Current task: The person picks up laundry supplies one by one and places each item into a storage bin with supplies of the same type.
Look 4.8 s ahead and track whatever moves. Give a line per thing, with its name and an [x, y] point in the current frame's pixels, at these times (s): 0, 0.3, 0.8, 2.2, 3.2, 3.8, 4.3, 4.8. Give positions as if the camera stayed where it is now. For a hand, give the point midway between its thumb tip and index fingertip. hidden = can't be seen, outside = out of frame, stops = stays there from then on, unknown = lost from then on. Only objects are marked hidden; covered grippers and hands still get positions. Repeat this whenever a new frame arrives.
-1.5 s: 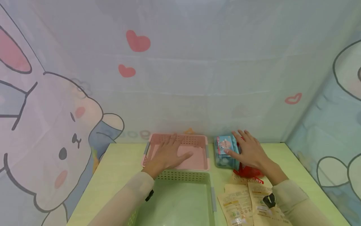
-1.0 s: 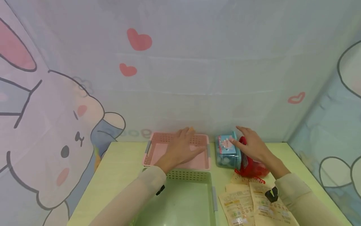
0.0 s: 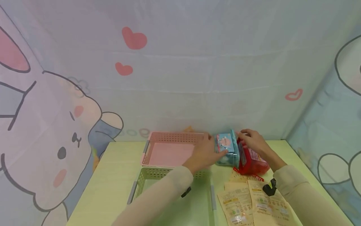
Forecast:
left hand: [217, 143] [220, 145] [225, 148] [232, 154] [224, 151] [222, 150] [222, 151] [221, 145]
right hand: [233, 131] [232, 133] [232, 138] [232, 144] [221, 141] [229, 141] [228, 145] [229, 145]

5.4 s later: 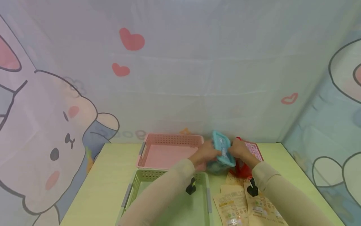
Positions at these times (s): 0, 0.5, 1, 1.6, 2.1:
blue laundry pod box: [221, 152] [223, 149] [224, 146] [223, 145] [217, 139]
left hand: [216, 146] [215, 141] [215, 136] [211, 136] [204, 133]
right hand: [226, 147] [228, 141] [229, 138] [227, 135] [221, 129]

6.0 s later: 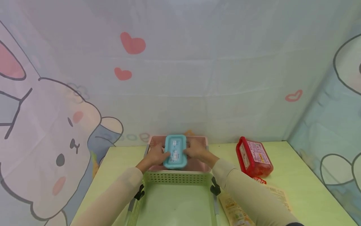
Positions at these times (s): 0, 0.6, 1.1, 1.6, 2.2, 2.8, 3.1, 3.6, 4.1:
left hand: [168, 148] [167, 144] [168, 143] [168, 142] [168, 143] [168, 143] [167, 143] [168, 144] [173, 139]

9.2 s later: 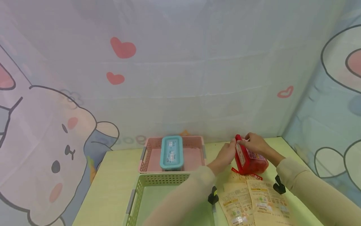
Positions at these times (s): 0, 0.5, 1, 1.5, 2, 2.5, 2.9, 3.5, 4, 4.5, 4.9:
red laundry pod box: [250, 156] [251, 156] [250, 156] [250, 156] [250, 156] [250, 153] [249, 153] [248, 152] [246, 150] [245, 148] [243, 148]
left hand: [230, 140] [234, 143] [236, 150] [238, 149] [238, 150] [236, 152] [235, 157] [235, 156] [235, 152] [233, 149] [231, 148]
right hand: [237, 139] [238, 144] [239, 146] [239, 145] [240, 146] [244, 143] [244, 144] [247, 144] [247, 141] [247, 139] [244, 137]

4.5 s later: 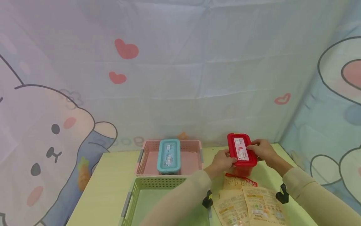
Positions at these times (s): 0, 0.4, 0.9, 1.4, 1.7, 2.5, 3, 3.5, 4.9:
red laundry pod box: [242, 153] [240, 152] [239, 149] [234, 148] [231, 147] [226, 148] [223, 149] [217, 150] [207, 143]
left hand: [230, 154] [228, 152] [226, 150] [221, 146] [218, 147] [213, 149] [211, 150] [205, 152] [199, 151]
right hand: [244, 144] [241, 142] [240, 139] [237, 136] [234, 136] [230, 136] [228, 137] [223, 138] [211, 132]

